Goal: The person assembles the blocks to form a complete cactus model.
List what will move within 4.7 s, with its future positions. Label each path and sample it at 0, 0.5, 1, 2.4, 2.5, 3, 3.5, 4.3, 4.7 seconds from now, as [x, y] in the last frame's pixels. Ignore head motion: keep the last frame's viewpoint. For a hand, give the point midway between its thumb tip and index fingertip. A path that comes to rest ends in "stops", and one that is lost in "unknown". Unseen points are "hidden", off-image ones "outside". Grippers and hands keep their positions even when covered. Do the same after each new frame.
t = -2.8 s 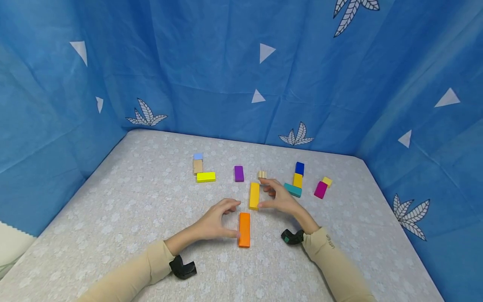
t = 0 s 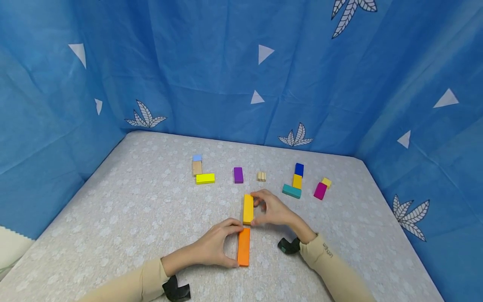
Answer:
left hand: [242, 249] [244, 250] [244, 250] [244, 234] [245, 229] [250, 226] unknown
right hand: [249, 210] [247, 211] [247, 211] [253, 207] [254, 206] [266, 179] [265, 171] [263, 176] [263, 177]

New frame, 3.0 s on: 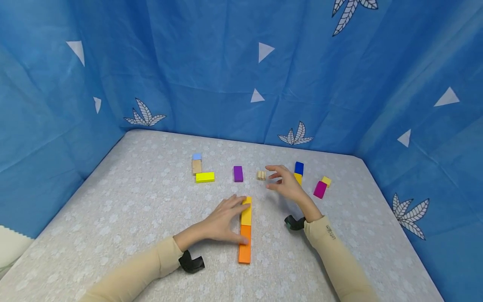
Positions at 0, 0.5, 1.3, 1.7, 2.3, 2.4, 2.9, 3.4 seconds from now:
small striped wooden cube: [261, 175] [261, 175] [261, 175] [261, 175] [257, 181] [254, 183] [248, 189] [248, 192]
right hand: [266, 177] [265, 170] [263, 174] [263, 176] [258, 182] [256, 184] [249, 191] [249, 194]

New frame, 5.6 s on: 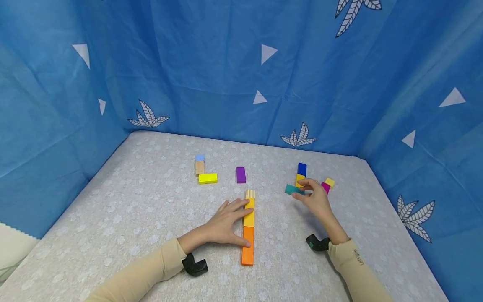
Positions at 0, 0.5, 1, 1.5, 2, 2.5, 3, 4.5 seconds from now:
teal block: [294, 190] [294, 190] [294, 191] [294, 192] [287, 193] [269, 202] [265, 205] [264, 207]
right hand: [296, 189] [302, 191] [301, 194] [301, 195] [294, 196] [275, 205] [270, 208] [281, 196]

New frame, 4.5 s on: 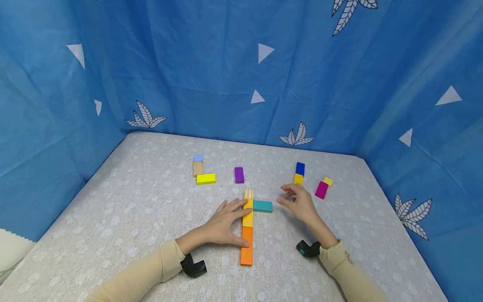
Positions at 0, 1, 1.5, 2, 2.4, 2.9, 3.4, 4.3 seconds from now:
short golden yellow block: [298, 180] [298, 180] [296, 180] [294, 181] [293, 181] [285, 183] [275, 189] [271, 193]
right hand: [280, 195] [299, 178] [299, 181] [298, 183] [297, 183] [289, 184] [279, 191] [274, 197]

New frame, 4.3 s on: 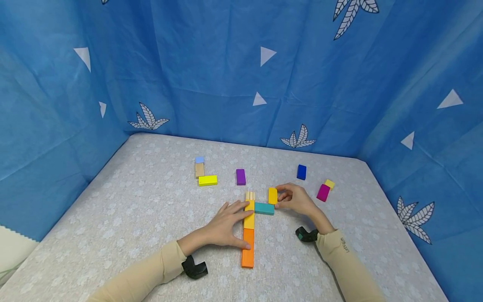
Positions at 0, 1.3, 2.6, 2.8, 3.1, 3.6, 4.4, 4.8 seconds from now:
dark blue block: [301, 172] [301, 172] [301, 172] [301, 172] [301, 171] [299, 171] [294, 171] [284, 173]
right hand: [275, 199] [274, 199] [304, 163] [304, 165] [304, 168] [303, 172] [298, 172] [286, 173]

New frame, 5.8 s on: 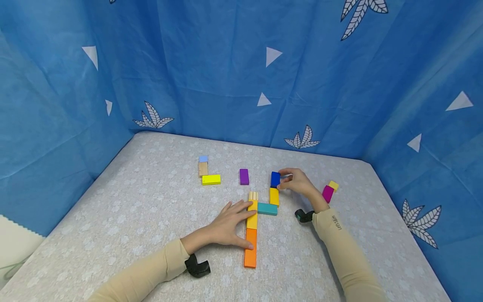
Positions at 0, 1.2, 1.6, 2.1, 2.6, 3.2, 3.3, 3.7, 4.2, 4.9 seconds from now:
right hand: [278, 180] [278, 182] [277, 182] [277, 181] [279, 183] [274, 197] stops

